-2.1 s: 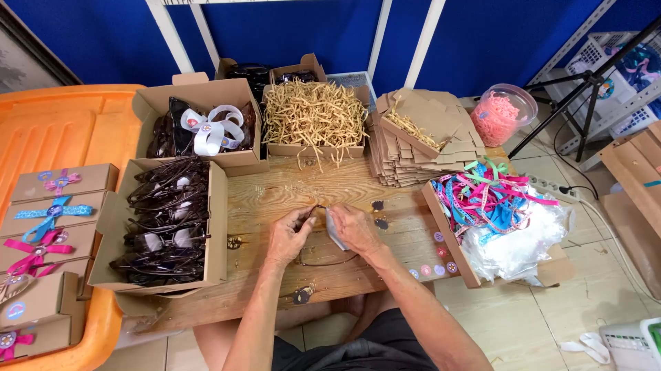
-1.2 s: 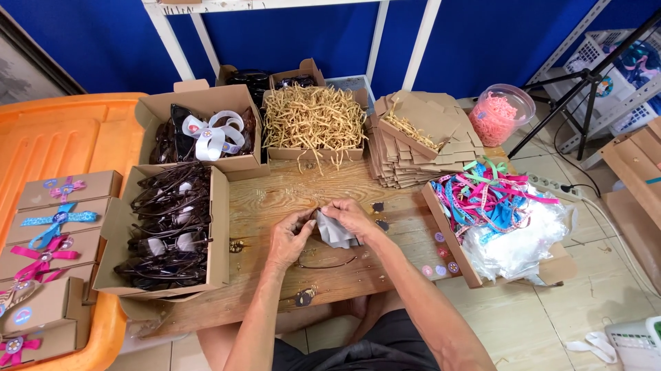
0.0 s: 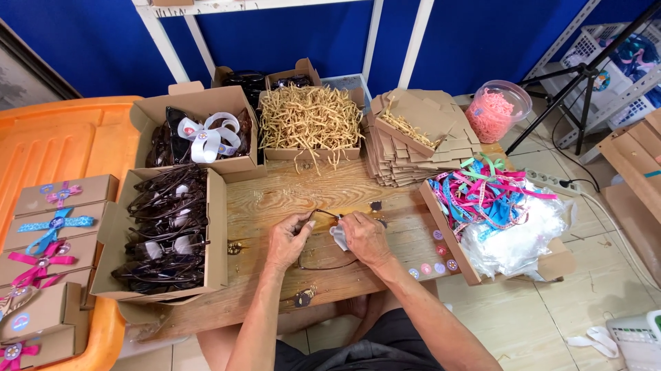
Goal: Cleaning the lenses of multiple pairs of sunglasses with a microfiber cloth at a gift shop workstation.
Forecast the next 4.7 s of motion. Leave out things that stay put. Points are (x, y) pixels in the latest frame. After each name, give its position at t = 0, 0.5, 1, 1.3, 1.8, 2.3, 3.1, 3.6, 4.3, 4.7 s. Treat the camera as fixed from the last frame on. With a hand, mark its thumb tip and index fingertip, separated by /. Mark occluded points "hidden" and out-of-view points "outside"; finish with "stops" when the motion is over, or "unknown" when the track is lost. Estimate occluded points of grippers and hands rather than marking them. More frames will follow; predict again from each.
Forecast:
left hand: (313, 224)/(315, 215) (311, 224)/(314, 215) (312, 222)/(313, 207) (311, 227)/(314, 207) (303, 223)/(305, 209) (306, 222)/(309, 206) (302, 220)/(300, 206) (299, 219)/(299, 208) (296, 215)/(297, 198) (300, 219)/(297, 203)
right hand: (341, 221)/(346, 226) (320, 214)/(323, 222) (330, 219)/(335, 227) (331, 218)/(334, 222) (338, 217)/(339, 226) (325, 220)/(330, 230) (342, 215)/(346, 224) (347, 213)/(345, 219) (344, 216)/(343, 224) (347, 215)/(344, 217)

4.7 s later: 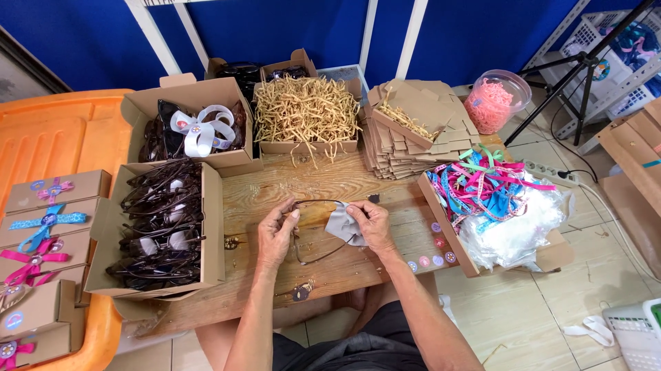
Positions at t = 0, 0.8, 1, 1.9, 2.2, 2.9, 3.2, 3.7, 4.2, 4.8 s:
brown sunglasses: (299, 231) (311, 239) (311, 237) (309, 232) (310, 230) (310, 221) (308, 222) (308, 222) (312, 222) (315, 220)
gray microfiber cloth: (344, 225) (346, 225) (346, 223) (312, 222) (310, 213) (340, 189) (310, 213) (304, 200) (313, 200) (322, 190)
left hand: (296, 213)/(293, 198) (308, 223)/(309, 210) (307, 220)/(308, 209) (298, 219)/(296, 196) (315, 227)/(298, 198) (307, 220)/(299, 200) (305, 219)/(302, 199) (306, 222)/(303, 203) (316, 228)/(308, 204) (309, 223)/(306, 200)
right hand: (344, 209)/(341, 211) (354, 206)/(355, 212) (355, 204)/(354, 212) (303, 210)/(301, 206) (311, 201)/(314, 197) (344, 182)/(341, 181) (318, 198)/(315, 192) (310, 197)/(318, 194) (318, 196)/(321, 190) (337, 190)/(336, 184)

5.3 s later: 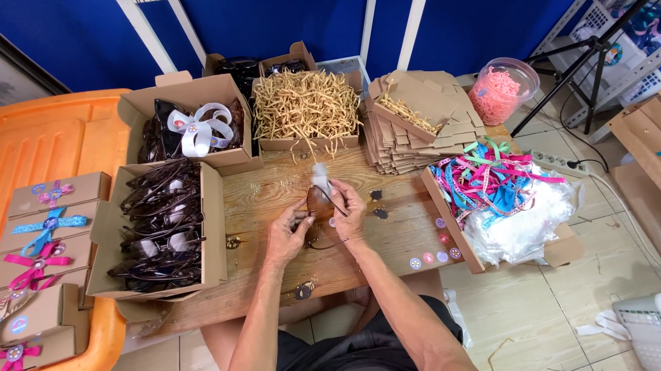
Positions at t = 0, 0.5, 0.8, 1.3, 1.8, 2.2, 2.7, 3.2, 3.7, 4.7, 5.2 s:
gray microfiber cloth: (321, 180) (330, 180) (311, 178) (311, 180) (317, 197) (318, 199) (317, 195) (319, 180) (315, 200) (317, 207) (317, 209)
right hand: (333, 189)/(331, 179) (329, 179)/(331, 176) (317, 186)/(319, 181) (313, 187)/(313, 188) (317, 189)/(318, 193) (322, 186)/(325, 182) (322, 189)/(321, 186) (312, 194)/(312, 195) (314, 191)/(318, 186) (316, 190)/(318, 188) (312, 194)/(316, 189)

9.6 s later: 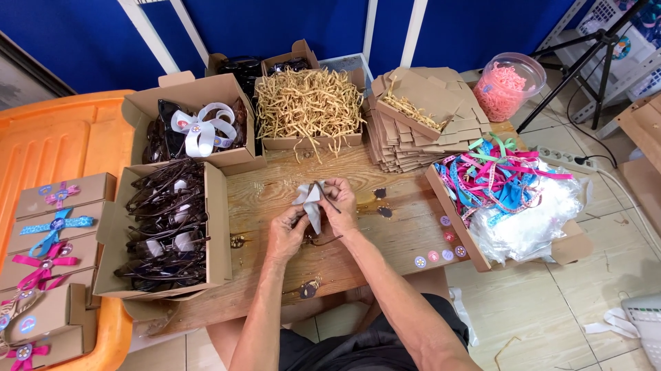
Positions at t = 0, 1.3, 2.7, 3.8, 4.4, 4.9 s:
right hand: (312, 191)/(325, 180) (308, 208)/(314, 189) (316, 186)/(321, 186) stops

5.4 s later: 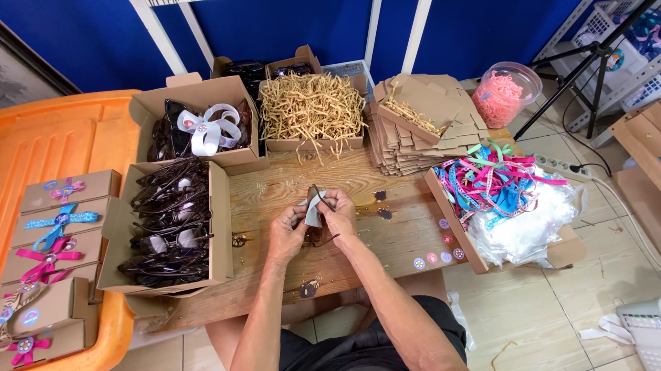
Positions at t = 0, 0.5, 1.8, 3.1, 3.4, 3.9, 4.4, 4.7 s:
brown sunglasses: (314, 216) (316, 217) (321, 206) (302, 216) (302, 214) (304, 216) (302, 216) (298, 217)
gray microfiber cloth: (314, 208) (317, 214) (324, 200) (319, 229) (313, 226) stops
left hand: (311, 217)/(310, 205) (310, 220)/(312, 208) (315, 232)/(301, 197) (300, 207)/(297, 199) (302, 205)/(300, 204) (302, 209)/(300, 208) (299, 205)/(296, 206) (296, 205)/(293, 207)
right hand: (313, 199)/(320, 194) (316, 204)/(321, 198) (331, 189)/(332, 190) (312, 227)/(312, 210) (305, 222)/(304, 210) (309, 227)/(308, 217) (308, 223)/(304, 217) (310, 219)/(310, 221)

